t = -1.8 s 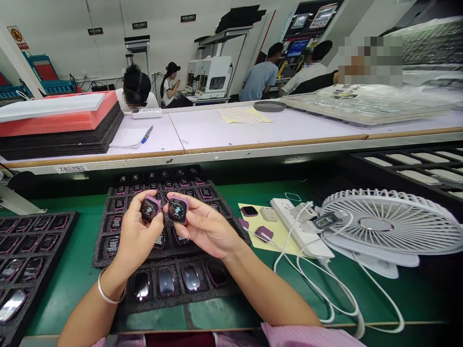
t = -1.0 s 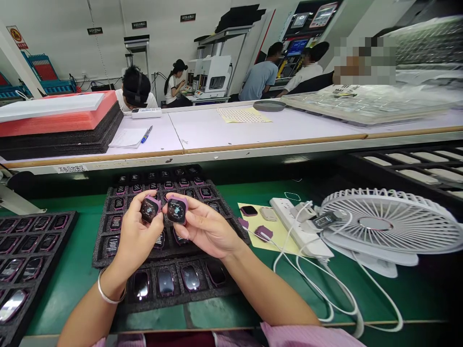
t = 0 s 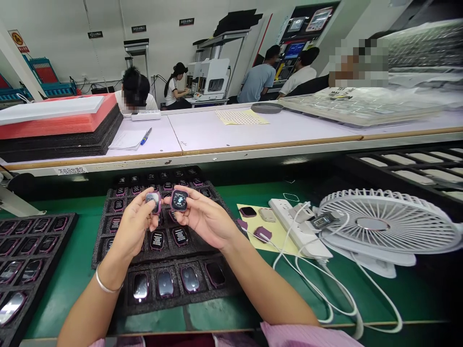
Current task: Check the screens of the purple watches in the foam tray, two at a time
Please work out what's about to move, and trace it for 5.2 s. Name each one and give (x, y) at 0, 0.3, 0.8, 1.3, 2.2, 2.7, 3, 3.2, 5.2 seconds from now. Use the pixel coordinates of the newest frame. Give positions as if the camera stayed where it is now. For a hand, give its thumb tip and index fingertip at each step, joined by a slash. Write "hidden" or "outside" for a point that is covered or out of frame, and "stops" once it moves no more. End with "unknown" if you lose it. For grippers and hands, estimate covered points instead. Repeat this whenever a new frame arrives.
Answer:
purple smartwatch: (153, 201) (159, 202) (160, 205) (161, 206) (164, 210) (163, 210) (162, 211) (163, 211) (85, 233)
purple smartwatch: (179, 200) (182, 201) (181, 203) (181, 205) (184, 207) (184, 207) (183, 207) (183, 207) (320, 210)
left hand: (158, 199)/(154, 188) (157, 197)/(158, 188) (161, 207)/(160, 195) (163, 210)/(161, 196) (160, 204)/(164, 198) (162, 209)/(163, 199) (161, 209)/(163, 199) (164, 211)/(165, 199) (97, 255)/(83, 200)
right hand: (183, 198)/(175, 188) (185, 194)/(177, 188) (180, 207)/(175, 193) (178, 210)/(175, 194) (184, 199)/(177, 196) (179, 210)/(176, 197) (180, 212)/(176, 197) (180, 209)/(176, 197) (348, 230)/(284, 172)

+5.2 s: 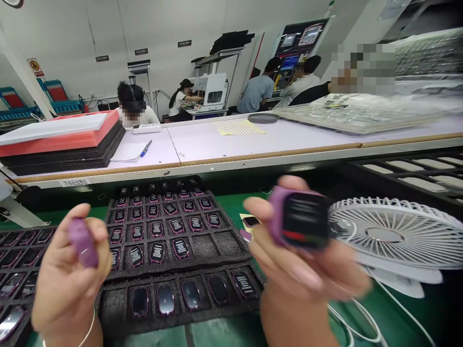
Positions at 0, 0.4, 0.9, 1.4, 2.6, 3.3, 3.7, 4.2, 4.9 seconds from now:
purple smartwatch: (83, 242) (147, 204) (153, 209) (152, 211) (154, 210) (150, 211) (154, 212) (155, 213) (145, 129)
purple smartwatch: (301, 221) (175, 200) (175, 204) (174, 208) (173, 206) (171, 208) (174, 209) (175, 208) (167, 123)
left hand: (93, 264)/(83, 211) (154, 211)/(143, 188) (153, 212)/(150, 192) (152, 219)/(151, 197) (158, 221)/(152, 193) (160, 218)/(149, 195) (155, 216)/(152, 197) (154, 218)/(153, 198) (147, 140)/(143, 107)
right hand: (326, 240)/(268, 184) (179, 201)/(173, 189) (181, 199)/(172, 189) (179, 201)/(171, 194) (176, 211)/(170, 192) (171, 218)/(167, 194) (171, 213)/(169, 195) (170, 216)/(170, 196) (171, 110)/(164, 108)

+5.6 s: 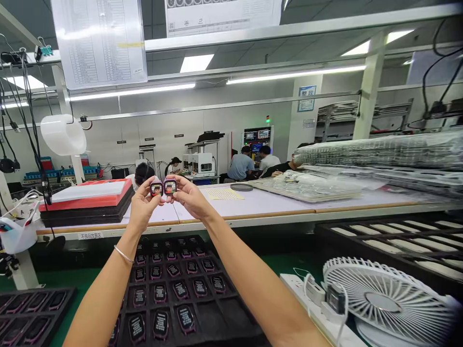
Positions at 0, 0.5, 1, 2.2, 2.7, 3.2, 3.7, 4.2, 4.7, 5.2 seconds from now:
purple smartwatch: (156, 189) (157, 190) (158, 189) (156, 234) (159, 248) (115, 287) (145, 298) (173, 308) (213, 321) (210, 325)
purple smartwatch: (170, 187) (170, 189) (170, 188) (172, 234) (176, 246) (239, 279) (228, 274) (205, 306) (239, 316) (241, 320)
left hand: (163, 195)/(155, 177) (164, 198)/(156, 179) (164, 196)/(156, 178) (164, 237)/(157, 220) (159, 251)/(158, 233) outside/(107, 315) unknown
right hand: (173, 197)/(167, 179) (173, 199)/(167, 181) (173, 198)/(167, 180) (173, 236)/(168, 222) (174, 251)/(171, 235) (207, 263)/(193, 247) (232, 270)/(213, 261) (205, 311)/(195, 288) (241, 326)/(225, 299) (223, 267)/(221, 262)

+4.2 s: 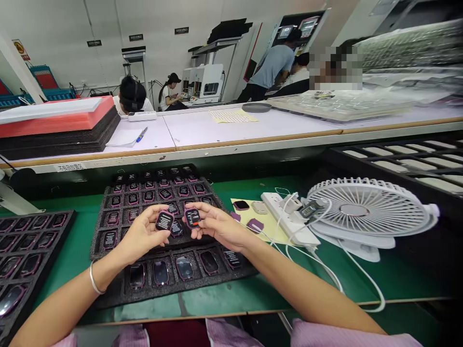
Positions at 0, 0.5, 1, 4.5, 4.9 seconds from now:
purple smartwatch: (164, 222) (197, 224) (194, 227) outside outside
purple smartwatch: (192, 218) (220, 220) (220, 222) outside outside
black foam watch tray: (157, 214) (157, 214) (157, 214) outside outside
left hand: (173, 234)/(168, 210) (202, 233)/(199, 216) (104, 229)/(95, 224) outside (93, 267)/(97, 256)
right hand: (194, 224)/(186, 207) (222, 228)/(211, 211) (213, 188)/(211, 184) (32, 258)/(40, 252) (149, 226)/(147, 223)

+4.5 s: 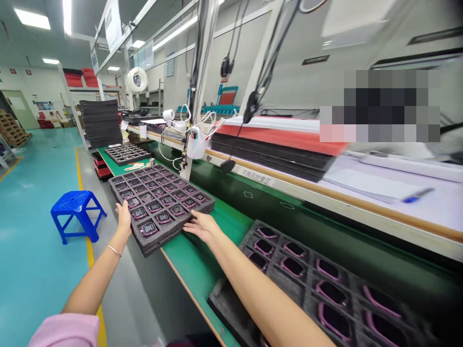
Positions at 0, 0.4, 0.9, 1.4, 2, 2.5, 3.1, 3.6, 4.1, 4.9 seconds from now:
black foam watch tray: (157, 196) (199, 198) stops
purple smartwatch: hidden (295, 236) (290, 232) (290, 233) (260, 319) (245, 302) (237, 299) stops
purple smartwatch: hidden (300, 245) (300, 245) (300, 245) (300, 245) (300, 245) (296, 244) (356, 284) (246, 219) (363, 263)
purple smartwatch: hidden (339, 267) (339, 267) (339, 267) (341, 267) (343, 266) (334, 263) (431, 321) outside outside
left hand: (133, 200)/(124, 192) (245, 272)/(248, 265) (277, 232)/(275, 225) (291, 237)/(284, 228) (252, 325)/(253, 317) (234, 303)/(234, 299) (322, 253)/(312, 240) (372, 299)/(368, 283) (262, 222)/(254, 214) (392, 279)/(382, 266)
right hand: (188, 210)/(190, 209) (390, 337)/(357, 315) unknown

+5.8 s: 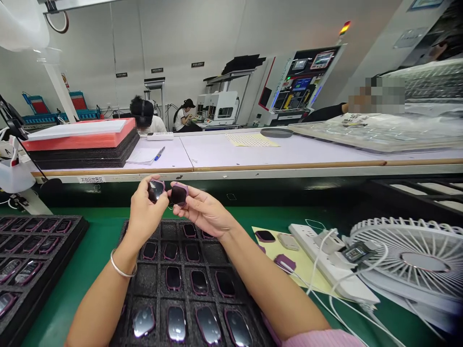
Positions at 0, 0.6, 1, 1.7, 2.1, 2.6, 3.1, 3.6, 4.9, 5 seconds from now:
purple smartwatch: (156, 190) (156, 199) (154, 201) (156, 204) (157, 204) (155, 221) (161, 225) (162, 226) (173, 221) (173, 221)
purple smartwatch: (178, 194) (178, 196) (179, 201) (181, 204) (182, 204) (187, 226) (189, 229) (191, 229) (195, 224) (195, 224)
left hand: (165, 193)/(160, 179) (166, 200)/(160, 184) (165, 204)/(159, 187) (167, 207)/(161, 189) (168, 207)/(163, 189) (167, 224)/(163, 205) (175, 229)/(168, 210) (175, 230)/(170, 211) (173, 221)/(170, 203) (173, 221)/(171, 203)
right hand: (185, 199)/(172, 185) (185, 201)/(172, 187) (186, 202)/(170, 191) (190, 206)/(171, 194) (192, 205)/(171, 195) (198, 224)/(176, 214) (200, 229)/(178, 218) (201, 230)/(179, 219) (199, 220)/(188, 209) (199, 221)/(188, 211)

